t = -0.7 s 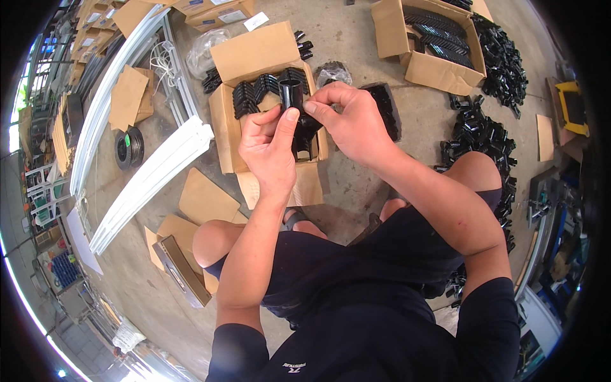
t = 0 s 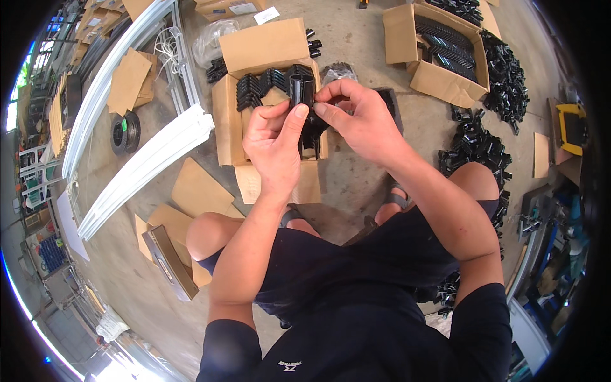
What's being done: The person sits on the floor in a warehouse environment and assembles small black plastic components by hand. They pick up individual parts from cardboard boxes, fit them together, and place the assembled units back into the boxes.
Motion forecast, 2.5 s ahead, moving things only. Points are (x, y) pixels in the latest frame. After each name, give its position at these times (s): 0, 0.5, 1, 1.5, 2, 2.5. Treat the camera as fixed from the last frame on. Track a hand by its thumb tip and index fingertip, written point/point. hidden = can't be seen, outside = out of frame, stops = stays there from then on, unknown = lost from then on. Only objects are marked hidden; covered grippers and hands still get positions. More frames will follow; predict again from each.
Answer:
left hand: (299, 109)/(289, 106) (300, 109)/(291, 106) (302, 109)/(292, 105) (302, 109)/(292, 104) (279, 99)/(277, 98) (304, 111)/(285, 72)
right hand: (319, 107)/(319, 104) (322, 105)/(324, 101) (323, 107)/(325, 104) (324, 106)/(324, 101) (316, 116)/(311, 97) (349, 70)/(338, 73)

